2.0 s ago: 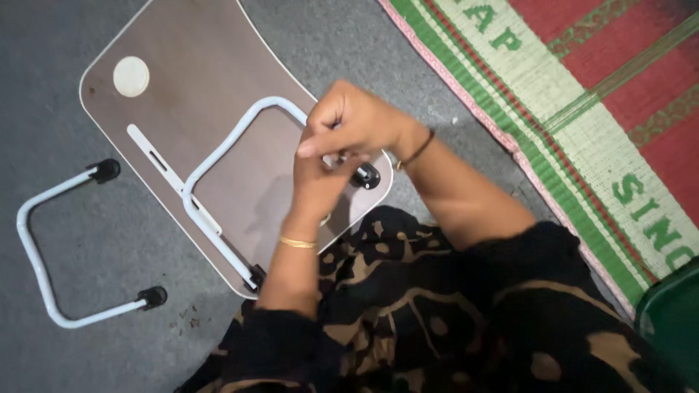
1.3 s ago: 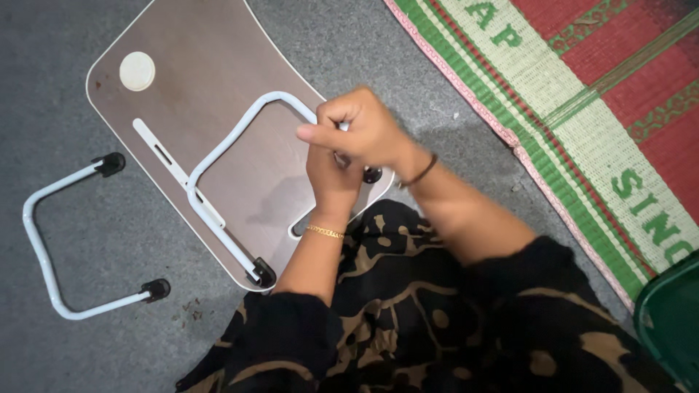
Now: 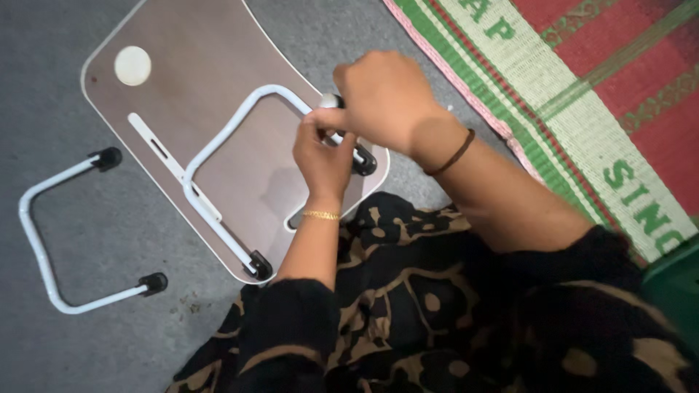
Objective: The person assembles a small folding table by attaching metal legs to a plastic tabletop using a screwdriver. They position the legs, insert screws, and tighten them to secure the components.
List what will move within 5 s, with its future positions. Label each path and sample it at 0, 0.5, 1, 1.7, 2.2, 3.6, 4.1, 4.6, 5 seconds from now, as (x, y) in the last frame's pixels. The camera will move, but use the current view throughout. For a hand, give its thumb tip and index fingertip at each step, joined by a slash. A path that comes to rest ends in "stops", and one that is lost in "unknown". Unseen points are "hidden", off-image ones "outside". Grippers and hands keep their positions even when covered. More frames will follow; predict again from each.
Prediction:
black and green screwdriver: (332, 111) (345, 119) (351, 131) (350, 139) hidden hidden hidden hidden hidden
left hand: (351, 132)/(329, 126) (357, 135)/(352, 116) (372, 134)/(359, 111) (344, 138)/(344, 120) (348, 132)/(329, 124) (348, 134)/(344, 125) (343, 129)/(333, 116) (349, 130)/(337, 111) (351, 131)/(336, 110)
right hand: (315, 126)/(360, 106) (351, 123)/(367, 101) (346, 121)/(375, 99) (348, 142)/(338, 128) (315, 137)/(311, 124) (334, 142)/(317, 136) (343, 141)/(319, 130) (330, 159)/(309, 123) (339, 135)/(310, 124)

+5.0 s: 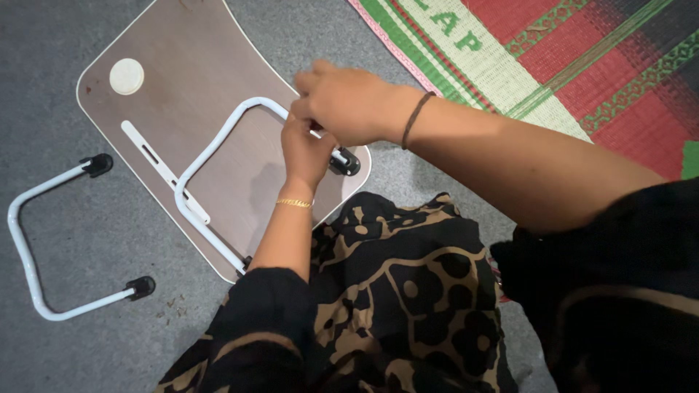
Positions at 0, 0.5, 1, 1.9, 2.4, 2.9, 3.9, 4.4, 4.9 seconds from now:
white U-shaped metal leg: (215, 142) (215, 142) (215, 142) (180, 137) (79, 160) outside (8, 291) (36, 273) (42, 270)
black and green screwdriver: hidden hidden (403, 100) (335, 175) stops
left hand: (339, 129)/(325, 109) (349, 129)/(339, 109) (243, 206)/(203, 199) (206, 236)/(181, 227) (132, 261)/(101, 255) (80, 376)/(47, 381) (95, 339)/(72, 350) (116, 327)/(95, 336) (122, 318)/(92, 336)
right hand: (329, 127)/(301, 116) (320, 149)/(314, 149) (431, 118)/(430, 93) (324, 159)/(333, 150) (257, 172)/(270, 158) (155, 278)/(157, 264) (128, 222)/(128, 210) (157, 215)/(156, 203) (309, 229)/(310, 229)

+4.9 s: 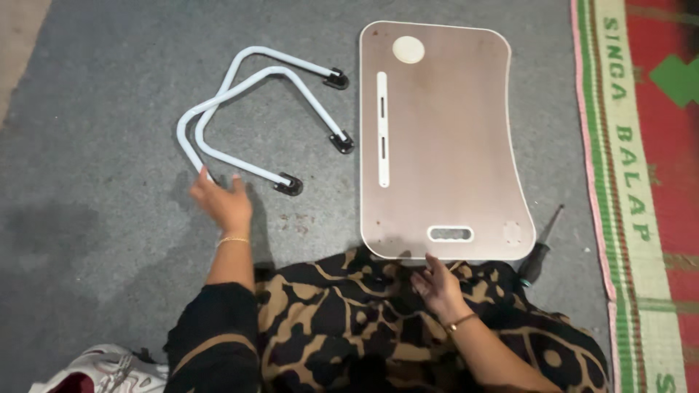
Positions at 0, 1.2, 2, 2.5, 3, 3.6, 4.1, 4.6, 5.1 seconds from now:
brown tabletop with white rim: (442, 136) (447, 150) (479, 144) (487, 143) (492, 142) (474, 153) (471, 139) (461, 143) (468, 156)
black and green screwdriver: (541, 249) (541, 249) (541, 249) (541, 249) (541, 249) (541, 249) (541, 249) (668, 143) (605, 270)
left hand: (238, 179)/(204, 169) (375, 217)/(366, 221) (420, 189)/(422, 171) (440, 201)/(436, 165) (473, 194)/(472, 168) (419, 232)/(405, 195) (407, 239)/(399, 183) (402, 254)/(388, 192) (369, 215)/(348, 182)
right hand: (427, 249)/(423, 250) (428, 258)/(416, 256) (444, 248)/(470, 226) (464, 254)/(457, 219) (565, 227)/(581, 197) (512, 204)/(547, 184) (603, 174)/(637, 170) (598, 198)/(628, 189) (516, 271)/(531, 261)

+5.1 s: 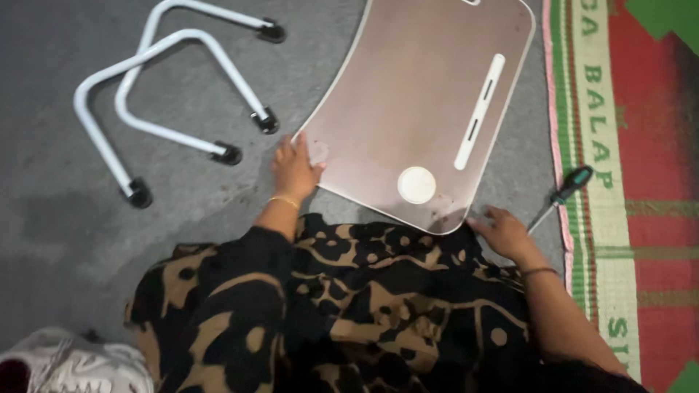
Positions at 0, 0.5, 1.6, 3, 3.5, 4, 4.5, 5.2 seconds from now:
brown tabletop with white rim: (426, 104) (397, 84) (398, 88) (398, 88) (398, 88) (398, 88) (404, 115) (401, 141)
white U-shaped metal leg: (139, 59) (139, 59) (139, 59) (132, 63) (144, 70) (179, 88) stops
white U-shaped metal leg: (140, 55) (140, 55) (147, 37) (410, 8) (404, 85) (400, 88) (405, 96) (400, 108)
left hand: (323, 167)/(300, 132) (312, 187)/(286, 154) (252, 95)/(215, 85) (247, 121)/(242, 115) (281, 154)/(276, 141) (303, 182)/(297, 170) (301, 184)/(295, 169) (323, 209)/(323, 183)
right hand: (468, 221)/(485, 212) (453, 175)/(459, 178) (264, 38)/(270, 10) (467, 116)/(474, 129) (458, 181)/(463, 189) (452, 177)/(460, 184) (479, 217)/(473, 201) (456, 221)/(459, 205)

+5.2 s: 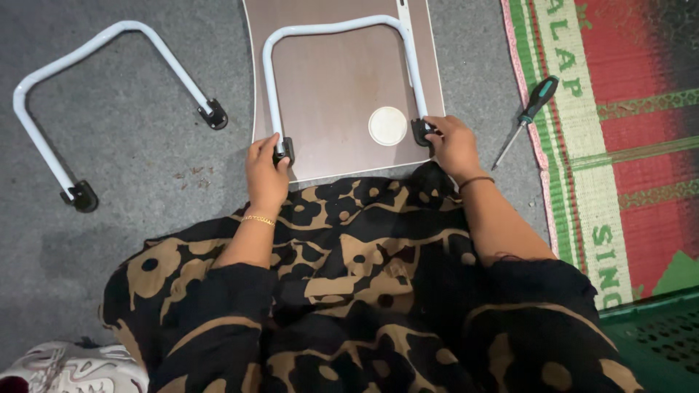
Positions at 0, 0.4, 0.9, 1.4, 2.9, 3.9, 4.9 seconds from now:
right hand: (428, 139)/(426, 121) (424, 140)/(437, 116) (431, 131)/(437, 117) (429, 131)/(433, 116) (433, 128)/(437, 117) (427, 126)/(427, 123) (433, 123)/(429, 114)

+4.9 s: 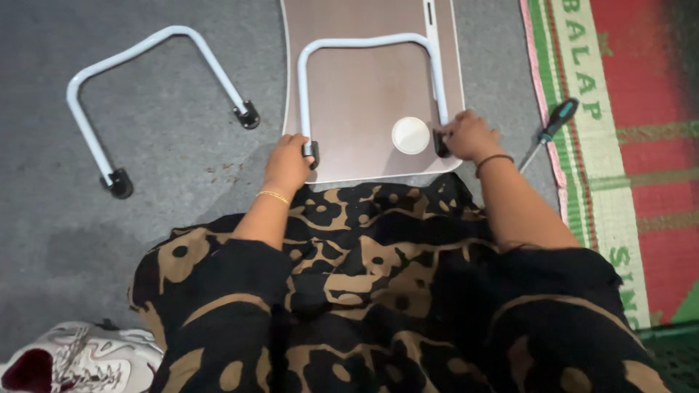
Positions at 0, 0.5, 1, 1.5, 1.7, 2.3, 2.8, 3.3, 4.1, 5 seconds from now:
white U-shaped metal leg: (366, 43) (381, 37) (381, 37) (372, 41) (370, 40) (368, 39) (371, 36) stops
black and green screwdriver: (547, 133) (554, 139) (550, 116) (501, 93) (483, 97) (478, 97) (479, 99) (477, 93) (481, 90) (483, 100)
left hand: (310, 160)/(306, 141) (395, 166)/(390, 134) (436, 194)/(444, 153) (444, 163)/(448, 148) (446, 160)/(446, 145) (441, 167)/(449, 145) (443, 169)/(452, 144) (483, 112)/(474, 86) (470, 108)/(480, 79) (481, 128)/(478, 78)
right hand: (447, 135)/(444, 127) (533, 130)/(574, 125) (559, 98)/(577, 90) (506, 85)/(534, 63) (483, 92)/(509, 75) (477, 96)/(502, 73) (472, 103)/(505, 80) (469, 72)/(525, 87) (481, 102)/(495, 70) (472, 78)/(521, 89)

